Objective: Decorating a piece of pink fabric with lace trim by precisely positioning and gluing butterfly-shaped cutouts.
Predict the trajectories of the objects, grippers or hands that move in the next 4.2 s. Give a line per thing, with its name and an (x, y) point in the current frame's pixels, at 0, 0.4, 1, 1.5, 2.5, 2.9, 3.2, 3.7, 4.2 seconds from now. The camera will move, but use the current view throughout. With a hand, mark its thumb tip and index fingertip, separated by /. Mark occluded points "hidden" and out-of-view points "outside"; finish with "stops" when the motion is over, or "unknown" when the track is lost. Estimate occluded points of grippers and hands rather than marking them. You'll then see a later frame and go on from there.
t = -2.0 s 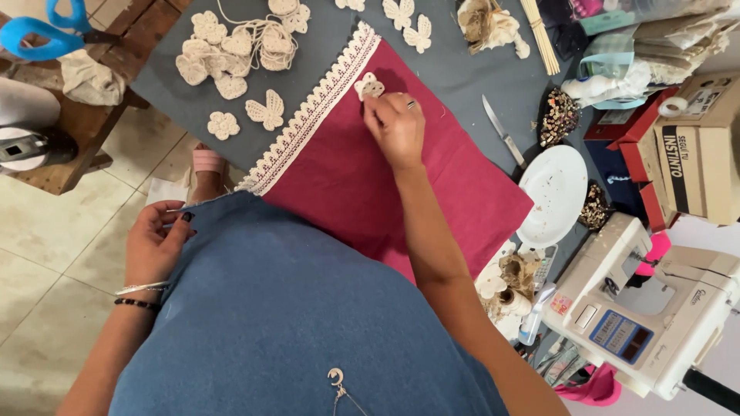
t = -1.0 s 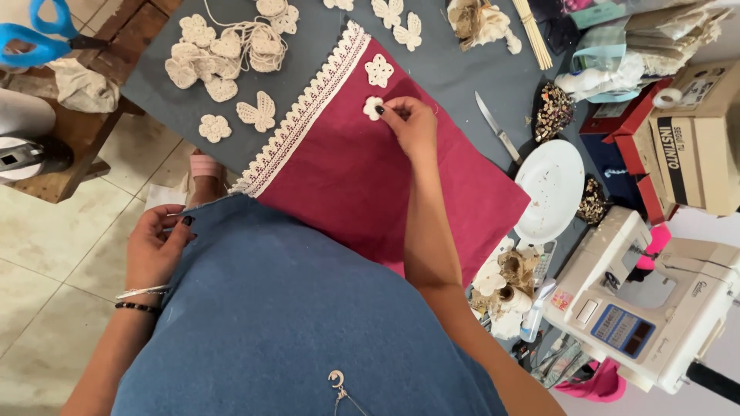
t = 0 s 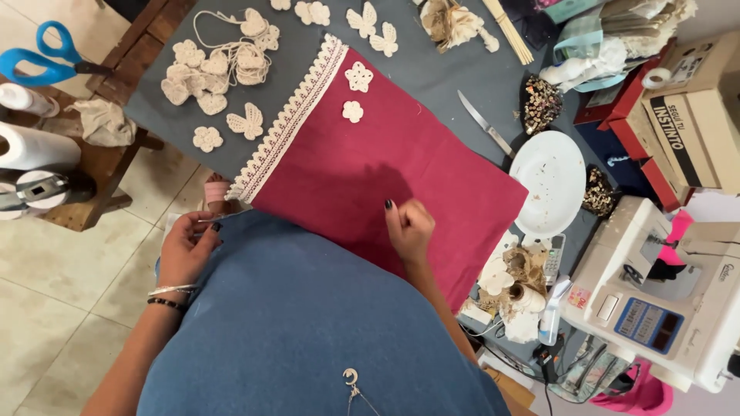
openwork crochet flower: (358, 76) (358, 76) (358, 79) outside outside hidden hidden hidden hidden
small solid crochet flower: (353, 111) (348, 111) (352, 83) outside hidden hidden hidden hidden hidden
tangled bunch of crochet hearts: (217, 72) (217, 72) (217, 72) (217, 72) (217, 72) (217, 72) (217, 72) (217, 72) (235, 60)
cluster of small crochet flowers: (312, 13) (312, 13) (312, 13) (312, 13) (315, 10) (292, 2) stops
left hand: (215, 229)/(210, 214) (199, 234)/(194, 220) (156, 225)/(150, 211) (137, 220)/(135, 210) stops
right hand: (389, 203)/(401, 229) (349, 115)/(360, 113) (359, 82)/(370, 81) outside (324, 16)/outside (299, 5)/outside (294, 9)/outside (261, 90)/(244, 57) (283, 47)/(275, 35)

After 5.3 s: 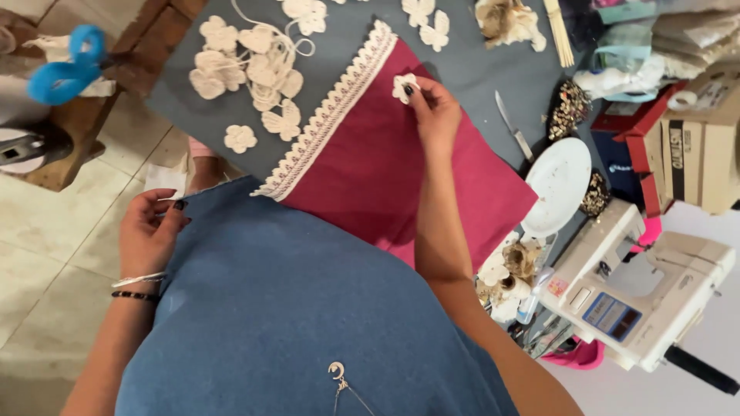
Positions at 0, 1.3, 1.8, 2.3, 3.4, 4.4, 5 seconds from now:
openwork crochet flower: (405, 88) (406, 85) (406, 85) (406, 85) (406, 85) (401, 115) (377, 111)
openwork crochet flower: (312, 17) (312, 17) (306, 31) (340, 48) (393, 80) stops
left hand: (178, 205)/(173, 194) (171, 221)/(164, 209) (162, 219)/(157, 208) (168, 216)/(161, 205) (190, 223)/(184, 212) (204, 236)/(200, 223) (208, 237)/(203, 225)
right hand: (411, 88)/(413, 79) outside (312, 19)/outside (352, 56)/(360, 32) (404, 82)/(411, 73) (409, 119)/(410, 110) (411, 90)/(416, 81)

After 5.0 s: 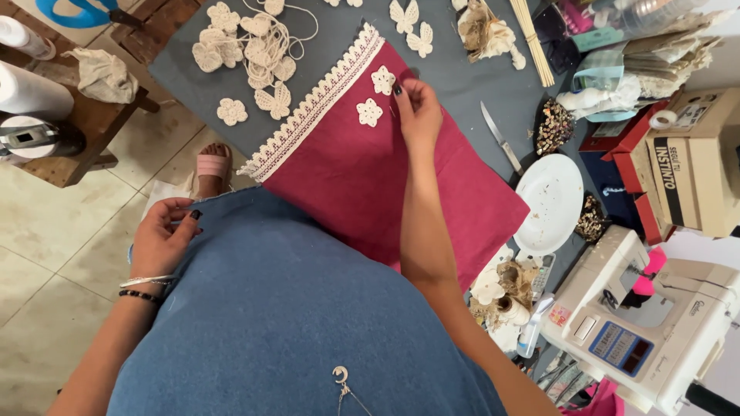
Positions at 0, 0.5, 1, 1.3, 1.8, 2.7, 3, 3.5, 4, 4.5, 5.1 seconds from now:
openwork crochet flower: (369, 112) (369, 112) (370, 110) (367, 112) (367, 112) (367, 112) (360, 118) outside hidden hidden hidden
openwork crochet flower: (384, 80) (392, 79) (393, 77) (393, 77) (393, 77) (387, 83) (367, 117) outside hidden hidden hidden
left hand: (194, 215)/(191, 206) (192, 216)/(190, 205) (195, 213)/(191, 201) (195, 214)/(192, 203) (191, 214)/(185, 198) (161, 192)/(157, 177) (153, 188)/(150, 173) (137, 181)/(135, 170) (138, 167)/(136, 157) (213, 58)/(231, 47) (204, 83)/(214, 85)
right hand: (400, 90)/(406, 84) (404, 85)/(414, 76) (373, 118)/(381, 118) (393, 110)/(394, 113) (387, 105)/(385, 109) (385, 86)/(398, 76) (359, 127)/(371, 112) (334, 23)/outside (279, 58)/(266, 41) (283, 53)/(262, 32) (270, 20)/(267, 15)

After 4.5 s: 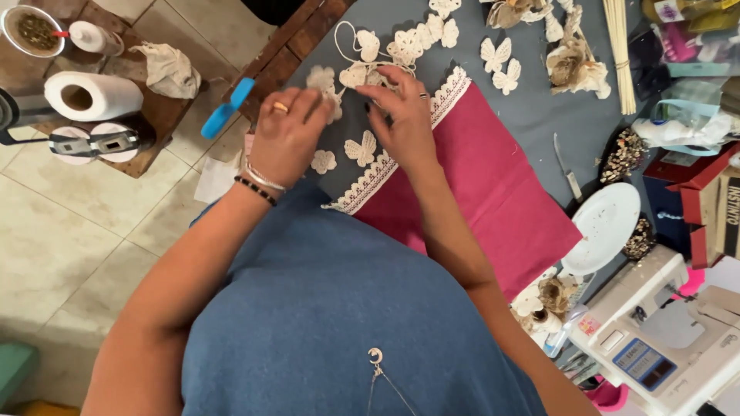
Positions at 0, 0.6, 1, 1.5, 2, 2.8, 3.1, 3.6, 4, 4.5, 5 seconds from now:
crochet heart with long thread: hidden hidden hidden hidden (397, 135) (463, 216) (559, 281) (505, 212) (469, 133) (470, 121) (474, 122)
tangled bunch of crochet hearts: (353, 92) (342, 96) (365, 82) (374, 81) (379, 93) (354, 76) (341, 77) (332, 84) stops
left hand: (310, 113)/(329, 104) (304, 141)/(313, 142) (312, 134)/(327, 130) (317, 100)/(330, 97) (334, 116)/(341, 114) (349, 82)/(358, 89) (327, 95)/(331, 103) (500, 252)/(529, 218) (467, 120)/(466, 126) (453, 103)/(457, 110) (459, 141)/(466, 133)
right hand: (374, 103)/(359, 88) (366, 73)/(365, 69) (419, 95)/(415, 81) (380, 117)/(396, 113) (402, 138)/(404, 125) (468, 219)/(478, 201) (558, 284)/(580, 270) (501, 214)/(519, 202) (475, 143)/(483, 139) (480, 141)/(479, 132) (477, 141)/(477, 133)

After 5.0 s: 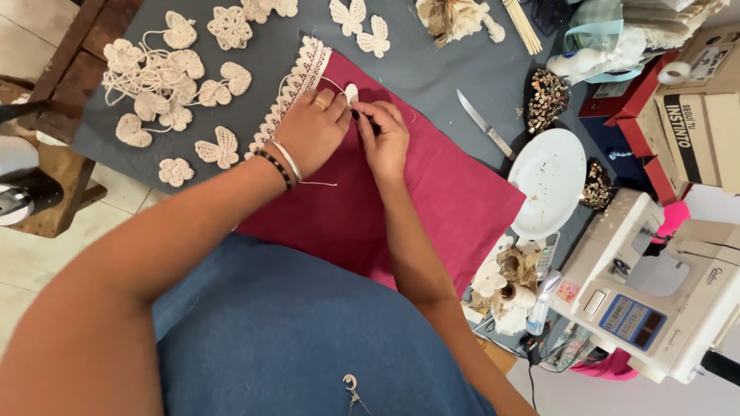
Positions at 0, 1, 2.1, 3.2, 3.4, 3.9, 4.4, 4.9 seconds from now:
crochet heart with long thread: (350, 94) (346, 98) (319, 221) hidden hidden hidden hidden hidden
cream crochet butterfly: (373, 37) (373, 37) (373, 37) (373, 37) (373, 37) (367, 40) (379, 58) (352, 105)
cluster of small crochet flowers: (269, 7) (269, 7) (269, 7) (269, 7) (268, 10) (219, 17) stops
left hand: (343, 118)/(349, 109) (337, 130)/(348, 107) (213, 226)/(224, 217) (179, 133)/(182, 124) (175, 124)/(199, 107) (169, 127)/(181, 108) (176, 137)/(187, 121) (243, 224)/(249, 210)
right hand: (360, 113)/(355, 104) (356, 106)/(350, 88) (326, 234)/(329, 222) (274, 70)/(265, 59) (276, 24)/outside (361, 40)/(353, 21) (382, 57)/(392, 51) (359, 105)/(367, 96)

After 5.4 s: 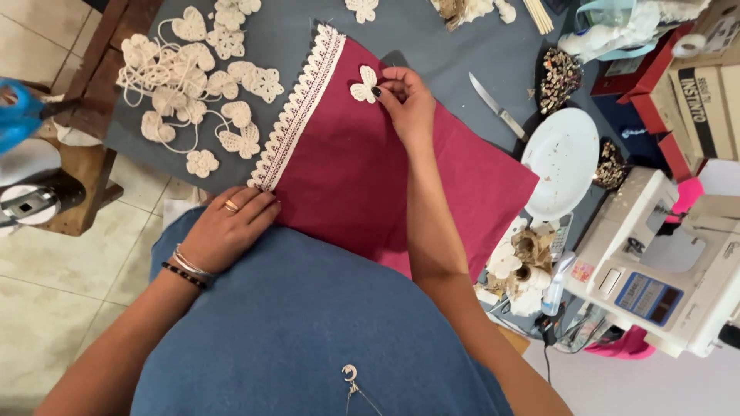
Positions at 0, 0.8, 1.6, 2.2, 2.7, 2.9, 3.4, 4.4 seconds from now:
cream crochet butterfly: (364, 86) (374, 71) (374, 71) (377, 86) (388, 87) (388, 89) (394, 96) (394, 96)
left hand: (260, 212)/(277, 204) (248, 163)/(235, 155) (352, 106)/(364, 99) (349, 89)/(360, 91) (354, 88)/(368, 89) (356, 93)/(367, 91) (332, 21)/(341, 32) outside/(329, 8)
right hand: (378, 89)/(385, 74) (431, 105)/(441, 99) (418, 241)/(446, 226) stops

